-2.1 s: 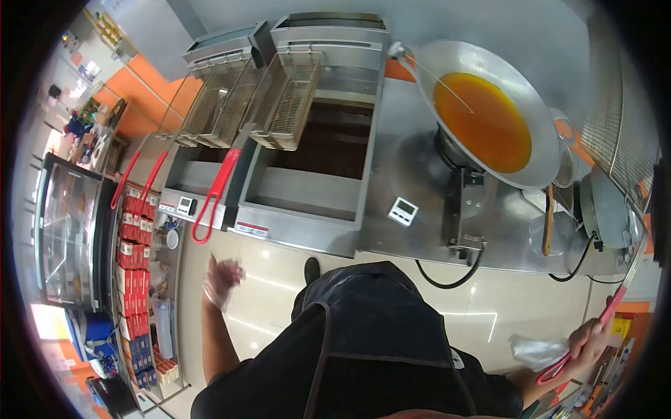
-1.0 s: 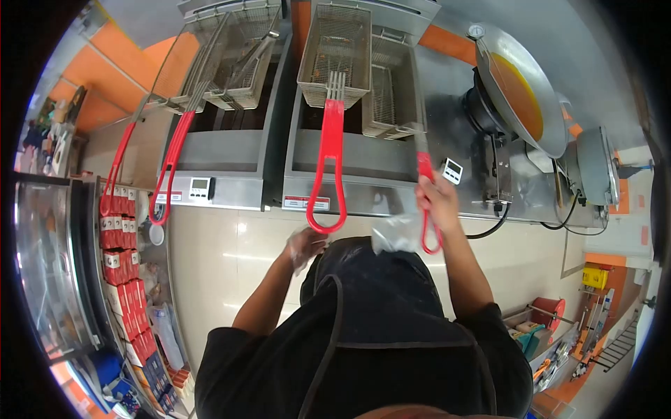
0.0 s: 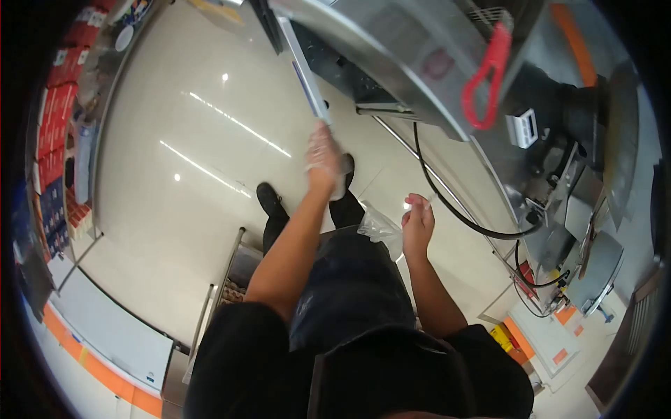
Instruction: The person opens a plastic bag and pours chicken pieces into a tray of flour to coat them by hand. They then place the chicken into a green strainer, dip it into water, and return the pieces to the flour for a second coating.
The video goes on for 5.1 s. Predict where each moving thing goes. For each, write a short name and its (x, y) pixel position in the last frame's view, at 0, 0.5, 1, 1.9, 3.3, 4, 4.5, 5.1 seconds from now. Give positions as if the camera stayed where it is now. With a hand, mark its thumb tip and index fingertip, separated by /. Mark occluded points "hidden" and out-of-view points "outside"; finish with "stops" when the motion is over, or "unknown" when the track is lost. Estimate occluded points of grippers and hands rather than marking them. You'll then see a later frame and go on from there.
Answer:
steel fryer cabinet door: (306, 84) hidden hidden hidden hidden (209, 113) (286, 78) (339, 95)
clear plastic glove: (380, 227) (353, 110) (333, 81) (334, 83) (339, 87) (322, 170) (363, 236) (408, 279)
right hand: (419, 196)/(411, 194) (350, 85)/(354, 87) (350, 58)/(347, 57) (343, 66)/(353, 65) (343, 59)/(352, 67) (322, 148)/(328, 154) (386, 187)/(371, 193) (517, 193)/(490, 223)

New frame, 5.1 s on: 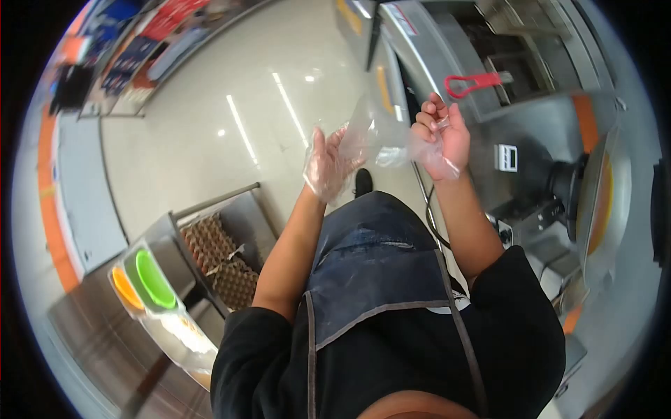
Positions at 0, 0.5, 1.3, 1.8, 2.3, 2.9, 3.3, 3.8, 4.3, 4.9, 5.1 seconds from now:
clear plastic glove: (390, 141) (275, 307) (267, 392) (232, 369) (231, 368) (219, 376) (223, 393) (198, 378) (193, 369) (184, 361) (184, 361)
left hand: (322, 125)/(355, 127) (265, 327)/(260, 320) (258, 404)/(247, 403) (236, 373)/(235, 369) (228, 374)/(234, 369) (217, 384)/(220, 379) (199, 389)/(202, 384) (199, 410)/(198, 406) (208, 371)/(203, 371) (199, 365)/(196, 367) (197, 369)/(194, 371)
right hand: (456, 101)/(435, 95) (274, 269)/(267, 261) (255, 378)/(256, 373) (232, 364)/(232, 358) (233, 363)/(230, 357) (212, 369)/(214, 365) (217, 390)/(218, 389) (189, 381)/(186, 369) (181, 365)/(184, 360) (173, 359)/(176, 349) (177, 362)/(174, 342)

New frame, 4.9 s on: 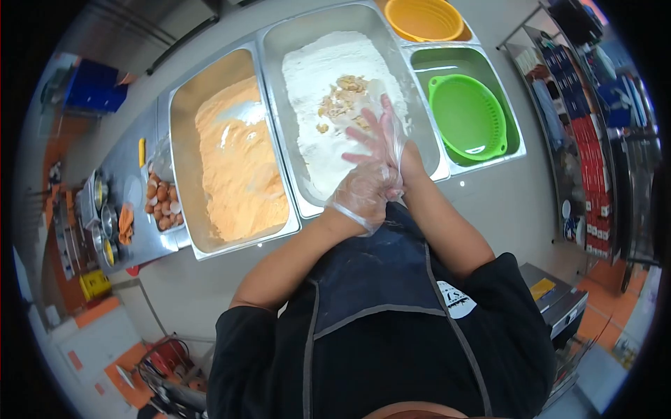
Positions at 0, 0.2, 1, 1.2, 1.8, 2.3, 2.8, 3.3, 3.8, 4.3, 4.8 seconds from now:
raw chicken pieces: (346, 102) (346, 102) (337, 120) (364, 146) (368, 162) (373, 154) (362, 160) (371, 142) (364, 134) (368, 144) (368, 119)
left hand: (388, 185)/(396, 188) (377, 173)/(383, 173) (316, 113)/(314, 117) (322, 104)/(317, 109) (357, 127)/(348, 127) (357, 112)/(344, 109) (352, 117)/(351, 113) (361, 109)/(336, 108) (355, 117)/(355, 109) (361, 118)/(363, 127) (350, 124)/(349, 98)
right hand: (394, 110)/(379, 98) (360, 93)/(377, 88) (330, 122)/(338, 115) (354, 114)/(356, 110) (370, 135)/(371, 128) (376, 127)/(379, 116) (371, 138)/(380, 134) (372, 119)/(380, 116) (383, 126)/(378, 115) (359, 127)/(368, 120) (387, 127)/(383, 98)

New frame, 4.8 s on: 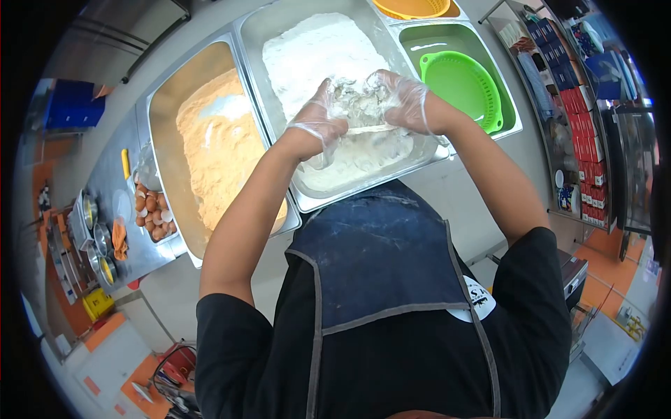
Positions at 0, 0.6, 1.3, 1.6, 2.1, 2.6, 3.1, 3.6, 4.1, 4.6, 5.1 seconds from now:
raw chicken pieces: (360, 103) (351, 135) (357, 111) (363, 135) (371, 146) (372, 145) (374, 116) (362, 84) (366, 95) (366, 118) (359, 131)
left hand: (344, 109)/(339, 82) (349, 119)/(352, 122) (348, 86)/(359, 96) (362, 108)/(365, 110) (362, 123)/(368, 127) (361, 118)/(376, 130) (353, 103)/(345, 106) (354, 90)/(351, 92) (352, 90)/(345, 92) (358, 83)/(356, 87) (357, 98)/(364, 113)
right hand: (384, 110)/(377, 80) (364, 138)/(359, 135) (382, 123)/(388, 116) (358, 122)/(361, 122) (373, 136)/(370, 138) (374, 127)/(375, 131) (378, 109)/(381, 92) (374, 89)/(372, 74) (379, 94)/(382, 77) (372, 85)/(376, 91) (361, 116)/(367, 123)

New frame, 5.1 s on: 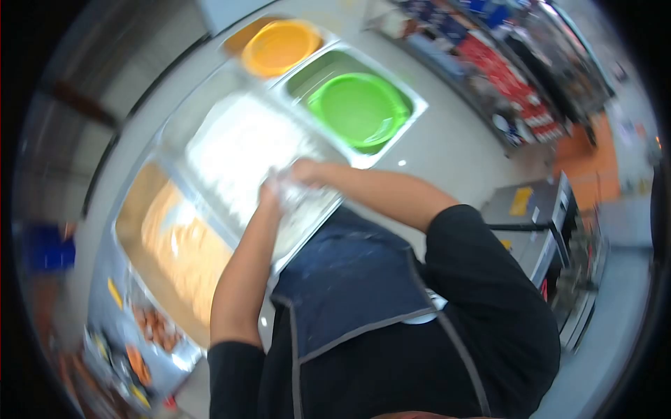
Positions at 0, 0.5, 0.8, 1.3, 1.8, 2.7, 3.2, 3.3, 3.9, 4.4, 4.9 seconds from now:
raw chicken pieces: (290, 191) (285, 164) (289, 189) (282, 184) (290, 191) (277, 178) (284, 184) (282, 184) (286, 196) (281, 183) (294, 196)
left hand: (274, 164)/(288, 172) (277, 169)/(281, 177) (286, 175)/(294, 178) (278, 181)/(279, 179) (289, 174)/(307, 175) (273, 182)/(262, 173) (292, 188)/(281, 177) (287, 189)/(279, 180) (273, 180)/(280, 183) (265, 174)/(266, 181) (285, 183)/(294, 186)
right hand: (285, 177)/(295, 180) (292, 176)/(291, 170) (293, 181)/(296, 177) (299, 175)/(299, 171) (295, 190)/(297, 183) (304, 182)/(292, 176) (309, 175)/(307, 172) (306, 178)/(302, 178) (298, 187)/(298, 183) (275, 175)/(275, 166) (298, 186)/(301, 182)

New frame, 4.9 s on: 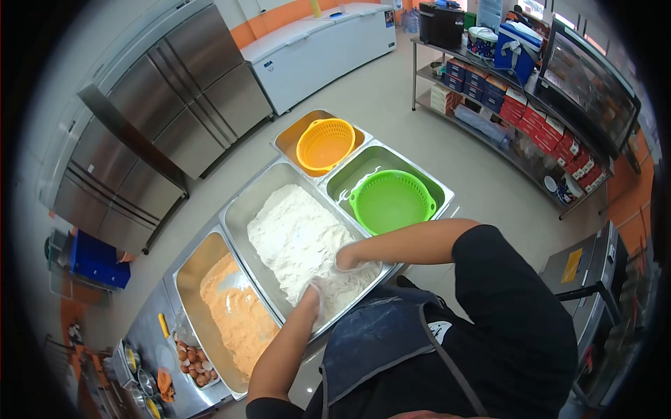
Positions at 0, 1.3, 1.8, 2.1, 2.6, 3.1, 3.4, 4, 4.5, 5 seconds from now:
raw chicken pieces: (333, 279) (330, 271) (328, 274) (330, 278) (327, 274) (343, 279) (333, 263) (309, 251) (307, 248) (335, 279)
left hand: (326, 268)/(334, 270) (329, 269)/(331, 270) (327, 271)/(328, 273) (323, 261)/(333, 262) (323, 273)/(329, 276) (329, 260)/(337, 260) (316, 252)/(322, 256) (298, 262)/(292, 252) (288, 243)/(296, 243) (309, 252)/(309, 258)
right hand: (338, 271)/(342, 267) (340, 270)/(340, 265) (345, 277)/(343, 275) (334, 277)/(338, 277) (337, 268)/(332, 263) (321, 271)/(326, 276) (315, 241)/(316, 244) (315, 232)/(315, 219) (320, 234)/(311, 236) (317, 250)/(324, 252)

